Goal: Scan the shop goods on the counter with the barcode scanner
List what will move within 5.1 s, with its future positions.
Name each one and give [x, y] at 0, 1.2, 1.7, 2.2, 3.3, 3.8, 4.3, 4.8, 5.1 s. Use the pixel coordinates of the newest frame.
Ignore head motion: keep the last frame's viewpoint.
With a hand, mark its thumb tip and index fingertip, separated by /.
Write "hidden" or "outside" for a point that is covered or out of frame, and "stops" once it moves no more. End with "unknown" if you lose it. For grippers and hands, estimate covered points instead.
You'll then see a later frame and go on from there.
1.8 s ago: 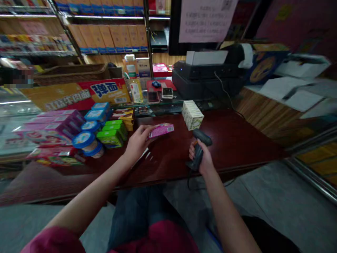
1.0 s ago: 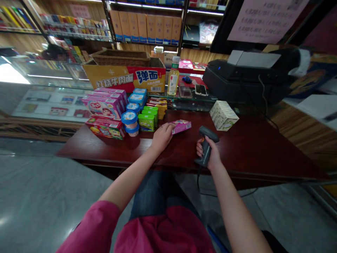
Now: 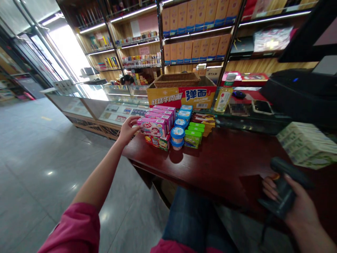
dark gray barcode scanner: [284, 188] [286, 185] [291, 185] outside [285, 178] [278, 181] [280, 181] [279, 183] [277, 183]
small white and green carton: [318, 154] [318, 154] [318, 154] [318, 154] [235, 139] [237, 138] [240, 140] stops
left hand: [144, 126]/[140, 118] [148, 127]/[142, 114] [162, 138]/[153, 119] [287, 167]/[286, 147] [232, 138]/[236, 139] [234, 137]/[234, 138] [242, 147]/[233, 135] [240, 140]/[236, 139] [239, 138]/[233, 138]
right hand: [276, 177]/[278, 178] [278, 174]/[275, 177] [284, 174]/[280, 177] outside [279, 168]/[270, 171] [274, 170]/[264, 175] [276, 171]/[266, 175] [276, 172]/[265, 175] [272, 172]/[263, 177]

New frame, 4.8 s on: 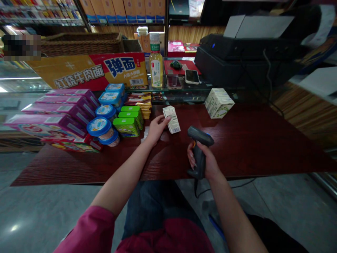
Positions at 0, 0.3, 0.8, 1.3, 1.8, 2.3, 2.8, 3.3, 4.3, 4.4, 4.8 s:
dark gray barcode scanner: [199, 151] [197, 152] [200, 152] [200, 151] [199, 152] [199, 154] [199, 154] [201, 153] [251, 146] [251, 145] [228, 147]
small white and green carton: [172, 119] [172, 119] [168, 115] [172, 124] [157, 140] [131, 141] [131, 137] [125, 133] stops
small white and green carton: [221, 107] [221, 107] [221, 107] [221, 107] [221, 107] [221, 107] [221, 107] [221, 107] [233, 117] [235, 116] [189, 118]
left hand: [172, 117]/[171, 116] [171, 115]/[169, 116] [162, 110]/[167, 111] [175, 125]/[169, 117] [156, 143]/[149, 134] [125, 146]/[118, 138] [131, 150]/[134, 134] [131, 149]/[132, 133] [225, 120]/[234, 113] [227, 122]/[234, 111] [188, 111]/[189, 112]
right hand: [196, 142]/[191, 147] [193, 143]/[189, 150] [196, 142]/[190, 148] [196, 143]/[191, 148] [196, 144]/[191, 148] [196, 145]/[191, 150] [196, 145]/[192, 150] [199, 145]/[195, 148] [251, 136]/[246, 140] [252, 136]/[247, 142] [226, 136]/[221, 142]

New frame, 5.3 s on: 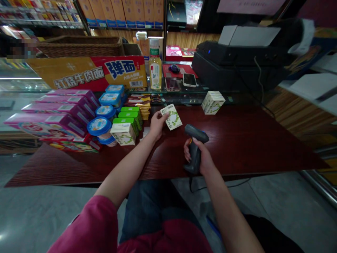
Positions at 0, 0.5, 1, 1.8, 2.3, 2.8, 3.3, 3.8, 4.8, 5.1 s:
dark gray barcode scanner: [195, 148] [198, 149] [195, 150] [197, 150] [198, 151] [198, 152] [197, 151] [217, 148] [242, 146] [223, 145]
small white and green carton: [171, 117] [175, 121] [170, 118] [168, 119] [169, 121] [154, 119] [146, 119] [150, 119] [147, 114] [147, 114]
small white and green carton: [214, 104] [214, 104] [214, 104] [214, 104] [214, 104] [214, 104] [214, 104] [214, 104] [199, 115] [174, 120]
left hand: [170, 113]/[166, 112] [171, 125]/[171, 108] [173, 113]/[171, 117] [172, 118]/[165, 106] [168, 122]/[175, 107] [146, 117]/[162, 112] [143, 112]/[154, 111] [157, 110]/[162, 110] [198, 119]/[196, 111] [170, 115]/[171, 113]
right hand: [192, 139]/[188, 144] [196, 140]/[192, 144] [192, 141]/[187, 146] [194, 141]/[189, 146] [195, 142]/[189, 146] [194, 143]/[189, 147] [194, 143]/[191, 147] [214, 139]/[209, 143] [245, 136]/[237, 140] [222, 136]/[216, 141]

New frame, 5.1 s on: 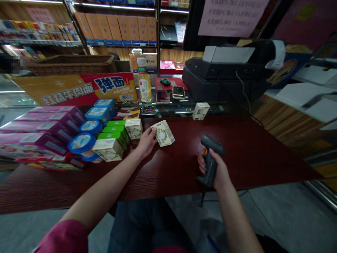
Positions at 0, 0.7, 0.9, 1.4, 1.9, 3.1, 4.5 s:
dark gray barcode scanner: [210, 160] [191, 165] [192, 165] [190, 166] [190, 164] [194, 168] [238, 158]
small white and green carton: [163, 133] [167, 134] [167, 138] [166, 130] [165, 131] [136, 137] [132, 134]
small white and green carton: [201, 111] [201, 111] [201, 111] [201, 111] [201, 111] [201, 111] [206, 115]
left hand: [158, 128]/[159, 126] [170, 142]/[161, 131] [164, 145]/[166, 130] [168, 129]/[162, 130] [166, 129]/[162, 128] [129, 139]/[140, 130] [203, 119]/[199, 115]
right hand: [208, 150]/[203, 155] [189, 157]/[183, 161] [191, 157]/[185, 162] [187, 157]/[182, 162] [187, 154]/[183, 159] [191, 157]/[187, 161] [237, 147]/[228, 150]

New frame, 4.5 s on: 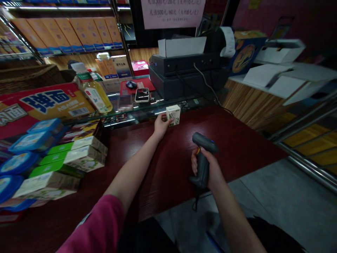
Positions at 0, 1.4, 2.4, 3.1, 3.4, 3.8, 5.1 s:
dark gray barcode scanner: [203, 160] [146, 182] [149, 186] [153, 185] [153, 186] [152, 187] [150, 190]
small white and green carton: [48, 186] [48, 186] [48, 186] [48, 186] [48, 186] [48, 186] [50, 212]
small white and green carton: [173, 115] [123, 143] [125, 148] [90, 189] [79, 181] [80, 173] [91, 171]
left hand: [173, 119]/[168, 115] [128, 142]/[124, 144] [118, 145]/[128, 142] [87, 201]/[86, 184] [73, 191]/[74, 174] [73, 187]/[75, 169] [29, 236]/[22, 222]
right hand: [199, 148]/[194, 152] [140, 172]/[142, 178] [143, 176]/[143, 183] [146, 176]/[147, 178] [147, 175]/[147, 179] [146, 176]/[147, 179] [143, 182]/[144, 184]

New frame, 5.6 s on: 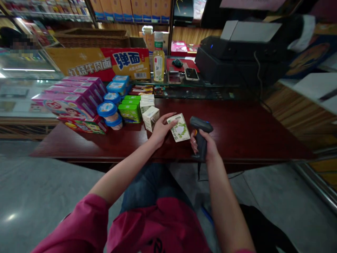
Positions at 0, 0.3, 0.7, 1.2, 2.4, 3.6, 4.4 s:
dark gray barcode scanner: [201, 138] [206, 135] [205, 135] [203, 136] [240, 125] [253, 126] [225, 130]
small white and green carton: [179, 127] [181, 118] [183, 122] [183, 107] [196, 112] [239, 95] [237, 93]
left hand: [178, 120]/[174, 114] [186, 118]/[180, 106] [181, 128]/[184, 119] [186, 104]/[178, 108] [190, 114]/[189, 105] [235, 99]/[232, 95] [170, 134]/[170, 125]
right hand: [199, 130]/[194, 136] [207, 127]/[201, 132] [205, 127]/[200, 132] [201, 128]/[196, 133] [239, 115]/[234, 121] [255, 117]/[249, 122] [225, 123]/[222, 126]

